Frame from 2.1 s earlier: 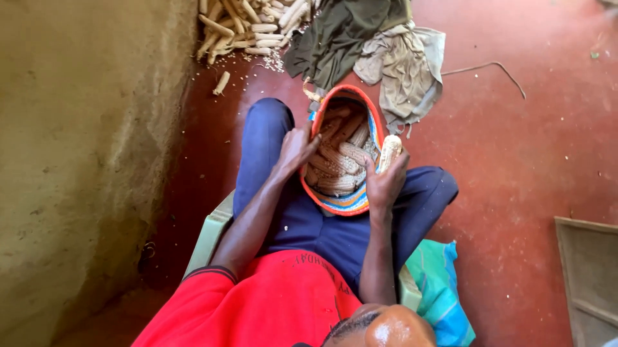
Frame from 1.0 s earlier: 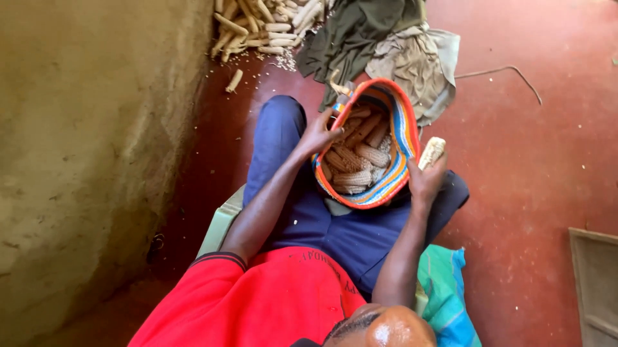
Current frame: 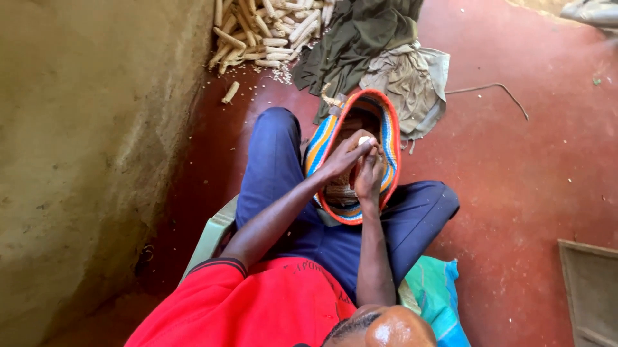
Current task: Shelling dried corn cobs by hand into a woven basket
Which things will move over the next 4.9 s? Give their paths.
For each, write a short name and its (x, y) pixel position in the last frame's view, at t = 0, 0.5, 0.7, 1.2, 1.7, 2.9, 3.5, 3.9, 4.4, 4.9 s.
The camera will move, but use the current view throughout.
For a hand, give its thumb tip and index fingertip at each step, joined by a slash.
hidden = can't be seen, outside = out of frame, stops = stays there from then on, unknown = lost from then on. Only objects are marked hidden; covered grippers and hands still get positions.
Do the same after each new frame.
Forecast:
left hand: (379, 141)/(383, 140) (375, 146)/(375, 144) (373, 138)/(369, 137) (373, 136)/(365, 138) (377, 145)/(380, 144) (361, 120)/(367, 145) (360, 117)/(367, 127) (363, 122)/(368, 127) (374, 136)/(368, 126) (371, 133)/(366, 125)
right hand: (376, 145)/(360, 142) (376, 149)/(355, 148) (360, 147)/(355, 140) (356, 154)/(357, 144) (379, 149)/(362, 157) (367, 154)/(353, 165) (368, 155)/(357, 165) (355, 156)/(353, 156) (361, 156)/(358, 151) (365, 159)/(354, 158)

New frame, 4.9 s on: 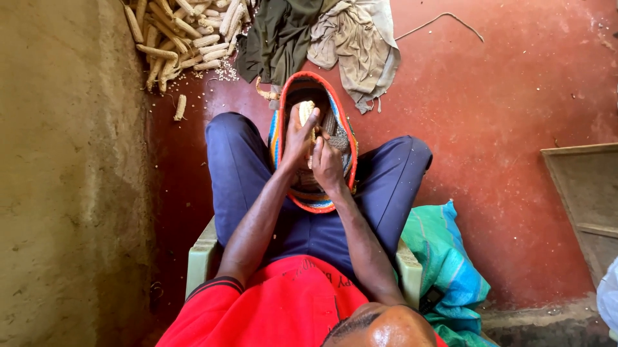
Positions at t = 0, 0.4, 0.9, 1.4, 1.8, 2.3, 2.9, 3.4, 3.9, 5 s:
left hand: (317, 111)/(311, 103) (309, 109)/(323, 111) (308, 110)/(319, 114) (319, 120)/(314, 107) (309, 117)/(297, 100) (317, 126)/(307, 112) (314, 122)/(308, 105) (317, 125)/(305, 106) (315, 117)/(312, 112) (317, 119)/(312, 120)
right hand: (321, 139)/(312, 140) (312, 138)/(310, 136) (318, 137)/(313, 145) (321, 134)/(315, 130) (312, 135)/(313, 133) (319, 134)/(315, 134) (326, 131)/(324, 127) (324, 132)/(321, 128) (321, 132)/(319, 130) (321, 131)/(318, 131)

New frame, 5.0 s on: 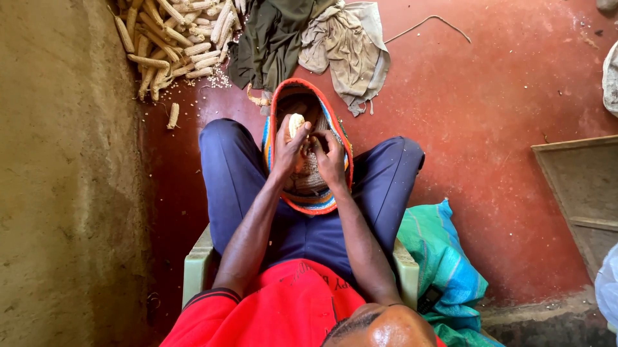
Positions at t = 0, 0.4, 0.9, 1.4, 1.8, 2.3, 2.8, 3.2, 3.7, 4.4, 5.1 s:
left hand: (309, 123)/(305, 124) (313, 126)/(308, 124) (312, 129)/(308, 124) (314, 128)/(307, 126) (311, 127)/(308, 131) (314, 130)/(311, 135) (312, 125)/(311, 129) (314, 137)/(311, 126) (294, 116)/(294, 113) (294, 118)/(298, 119) (280, 114)/(287, 114)
right hand: (313, 135)/(310, 135) (314, 134)/(309, 136) (316, 134)/(310, 136) (315, 135)/(311, 136) (314, 135)/(309, 136) (314, 136)/(310, 136) (314, 136)/(309, 136) (314, 136)/(311, 137) (309, 138)/(310, 135) (311, 140)/(308, 156) (301, 145)/(302, 161)

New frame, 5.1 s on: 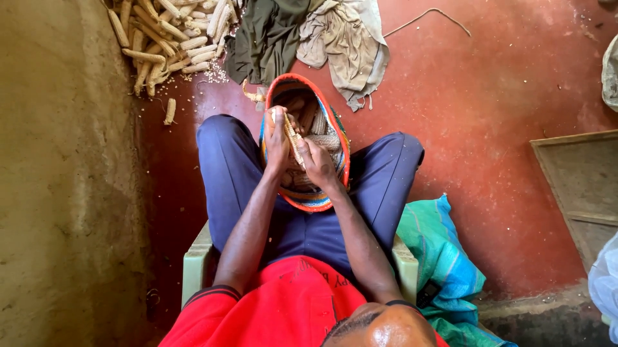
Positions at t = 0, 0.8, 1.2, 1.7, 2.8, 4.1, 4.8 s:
dried white corn cob: (292, 137) (300, 137) (292, 139) (294, 145) (304, 148) (295, 128) (344, 129)
left hand: (278, 110)/(285, 109) (291, 110)/(307, 111) (285, 104)/(301, 105) (284, 112)/(298, 118) (299, 118)/(314, 118) (290, 112)/(297, 101) (277, 131)/(259, 116)
right hand: (300, 141)/(301, 157) (296, 140)/(300, 133) (300, 124)/(294, 132) (292, 117)/(282, 117) (309, 118)/(298, 130) (291, 143)/(294, 119) (321, 134)/(345, 123)

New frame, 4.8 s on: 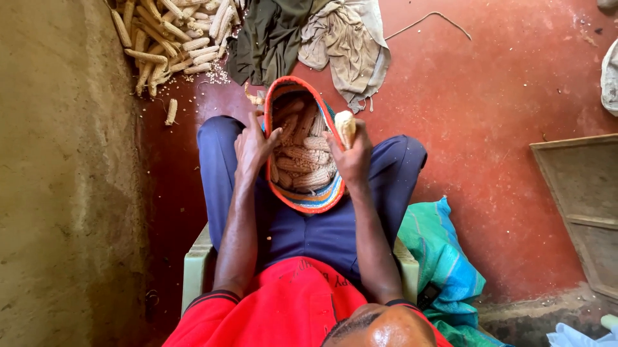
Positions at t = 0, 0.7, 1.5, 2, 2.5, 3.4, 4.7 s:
striped woven basket: (305, 145) (322, 140) (325, 142) (322, 143) (315, 147) (322, 148) (322, 144)
dried white corn cob: (346, 130) (384, 128) (396, 130) (389, 128) (374, 131) (396, 147) (318, 134)
left hand: (279, 132)/(261, 117) (292, 122)/(286, 96) (287, 127)/(281, 100) (285, 135)/(283, 105) (278, 137)/(274, 113) (288, 130)/(291, 111) (313, 129)/(317, 108)
right hand: (323, 135)/(347, 124) (365, 134)/(378, 127) (371, 134)/(381, 135) (367, 135)/(378, 134) (355, 142)/(365, 136) (373, 149)/(384, 149) (322, 141)/(319, 132)

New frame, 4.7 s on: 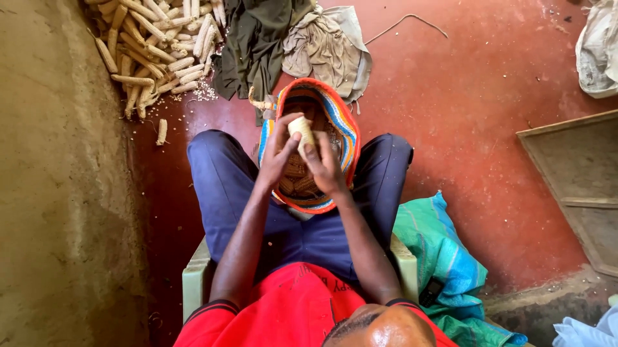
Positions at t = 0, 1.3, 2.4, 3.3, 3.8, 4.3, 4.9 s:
dried white corn cob: (303, 138) (289, 141) (286, 143) (292, 145) (293, 144) (284, 152) (283, 153)
left hand: (298, 133)/(300, 112) (285, 128)/(292, 124) (272, 123)/(277, 122) (296, 130)/(297, 126) (293, 133)/(297, 123) (292, 136)/(290, 130) (299, 136)/(291, 135)
right hand: (307, 143)/(305, 136) (292, 155)/(299, 160) (296, 158)/(296, 154) (296, 155)/(295, 155) (299, 151)/(295, 157) (289, 157)/(303, 162) (280, 172)/(287, 164)

